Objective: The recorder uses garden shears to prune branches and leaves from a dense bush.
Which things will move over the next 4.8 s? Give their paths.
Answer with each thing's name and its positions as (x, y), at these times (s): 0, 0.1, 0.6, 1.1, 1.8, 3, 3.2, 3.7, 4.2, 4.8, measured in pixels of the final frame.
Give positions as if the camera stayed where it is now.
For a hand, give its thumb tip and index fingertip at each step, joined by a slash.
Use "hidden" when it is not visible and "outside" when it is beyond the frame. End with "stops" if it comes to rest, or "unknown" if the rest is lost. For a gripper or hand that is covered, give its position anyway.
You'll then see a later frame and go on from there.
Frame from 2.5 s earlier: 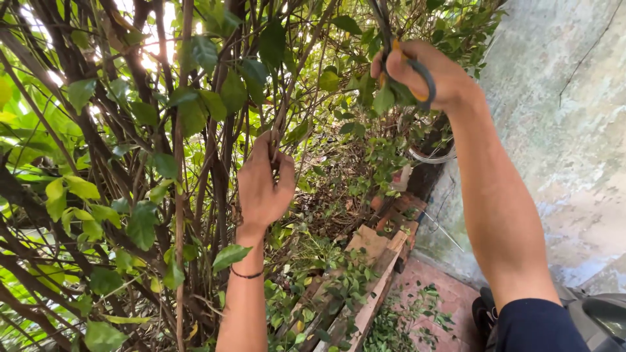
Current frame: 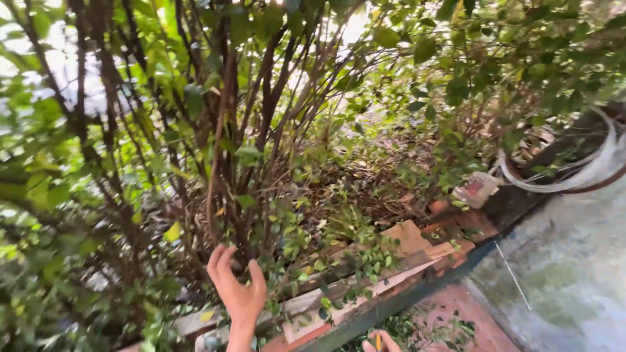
garden shears with grey and orange handles: hidden (365, 327) (285, 274) (254, 188) (271, 179) (258, 196) (254, 199) (250, 176) (252, 191) outside
left hand: (252, 261)/(233, 246) (245, 256)/(224, 241) (226, 171)/(210, 148) (263, 135)/(264, 129) (278, 133)/(279, 126) (245, 116)/(257, 109) (256, 153)/(259, 145) (275, 171)/(271, 173) (290, 230)/(295, 225) (296, 319)/(296, 287)

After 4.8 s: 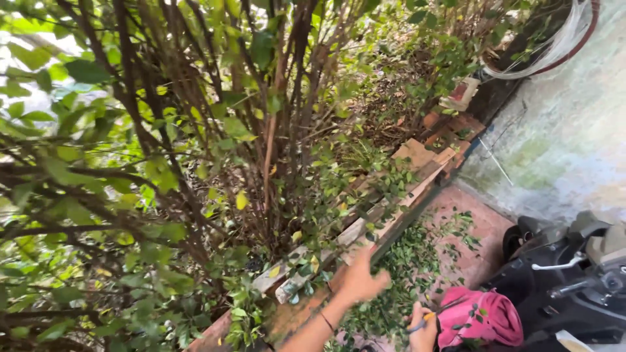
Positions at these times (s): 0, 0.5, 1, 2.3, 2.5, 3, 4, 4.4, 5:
garden shears with grey and orange handles: (430, 315) (416, 314) (373, 282) (425, 333) (428, 287) (404, 335) (437, 344) outside (432, 338)
small leafy clipping: hidden (336, 181) (333, 239) hidden hidden hidden hidden hidden hidden
left hand: (382, 269)/(368, 244) (354, 198)/(342, 190) (333, 256)/(334, 255) (298, 223)/(299, 215) (294, 222)/(295, 220) (297, 242)/(296, 238) (346, 299)/(344, 284) (297, 293)/(298, 287) (284, 306)/(278, 298)
right hand: (417, 301)/(416, 308) (402, 302)/(403, 306) (365, 290)/(365, 291) (410, 316)/(407, 319) (414, 290)/(413, 291) (390, 334)/(389, 336) (423, 338)/(420, 339) outside (420, 334)/(417, 336)

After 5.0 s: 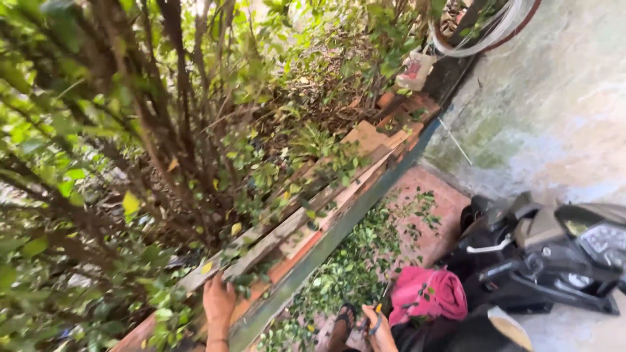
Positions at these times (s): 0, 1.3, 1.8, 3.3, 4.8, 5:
garden shears with grey and orange handles: (379, 308) (350, 198) (276, 74) (305, 59) (318, 17) (315, 51)
left hand: (229, 283)/(223, 274) (279, 98)/(274, 91) (266, 119)/(265, 115) (269, 69)/(265, 66) (283, 128)/(280, 118) (274, 124)/(270, 113)
right hand: (367, 305)/(365, 307) (337, 203)/(348, 185) (267, 89)/(292, 86) (303, 59)/(297, 78) (304, 20)/(318, 34) (309, 59)/(311, 69)

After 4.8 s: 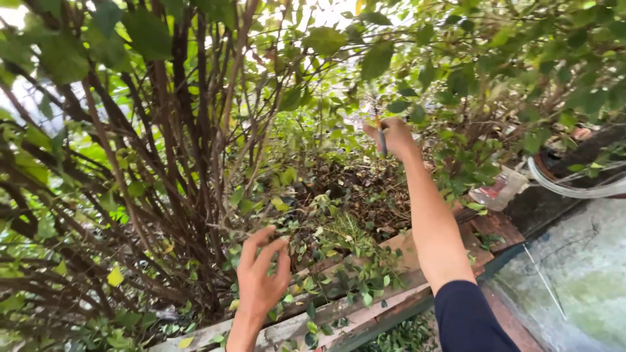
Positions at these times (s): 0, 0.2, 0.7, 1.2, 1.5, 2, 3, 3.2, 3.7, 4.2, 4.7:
garden shears with grey and orange handles: (379, 127) (366, 159) (291, 219) (291, 206) (297, 222) (300, 184) (299, 235) (310, 242) (292, 289) (286, 279) (280, 270)
left hand: (283, 250)/(282, 240) (271, 246)/(268, 236) (267, 232)/(245, 224) (245, 221)/(204, 199) (237, 217)/(220, 205) (229, 218)/(217, 208) (270, 237)/(259, 222) (266, 235)/(257, 218) (285, 238)/(284, 233) (308, 246)/(309, 236) (317, 247)/(322, 233)
right hand: (361, 128)/(377, 141) (356, 166)/(358, 174) (278, 230)/(290, 232) (277, 210)/(287, 222) (300, 227)/(284, 230) (285, 187)/(289, 197) (286, 238)/(293, 247) (296, 249)/(302, 258) (278, 298)/(287, 286) (278, 286)/(290, 272) (268, 279)/(291, 261)

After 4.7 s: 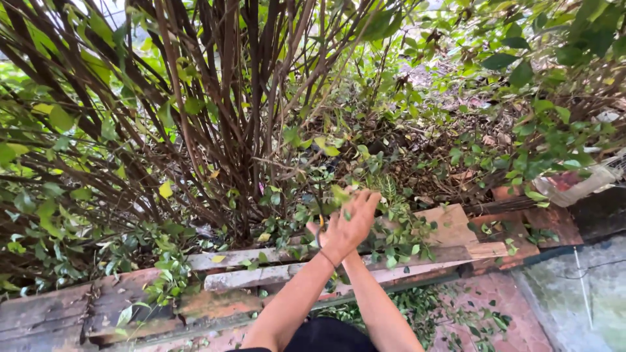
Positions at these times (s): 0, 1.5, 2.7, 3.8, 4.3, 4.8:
garden shears with grey and orange handles: (322, 223) (343, 256) (322, 231) (361, 249) (323, 229) (323, 206)
green leafy sprig: hidden hidden hidden (315, 212) (290, 266) hidden
left hand: (367, 209)/(376, 197) (347, 207)/(346, 194) (369, 220)/(374, 213) (317, 247)/(315, 242) (285, 305)/(287, 300) outside
right hand: (309, 228)/(333, 216) (331, 261)/(341, 262) (312, 236)/(315, 233) (351, 254)/(353, 257) (312, 240)/(320, 245) (310, 207)/(317, 215)

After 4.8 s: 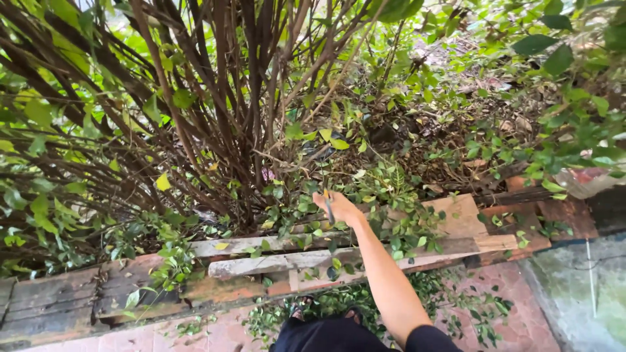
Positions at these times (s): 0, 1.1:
left hand: outside/(254, 340) (370, 182)/(371, 184)
right hand: (312, 197)/(320, 204) (333, 215)/(338, 210)

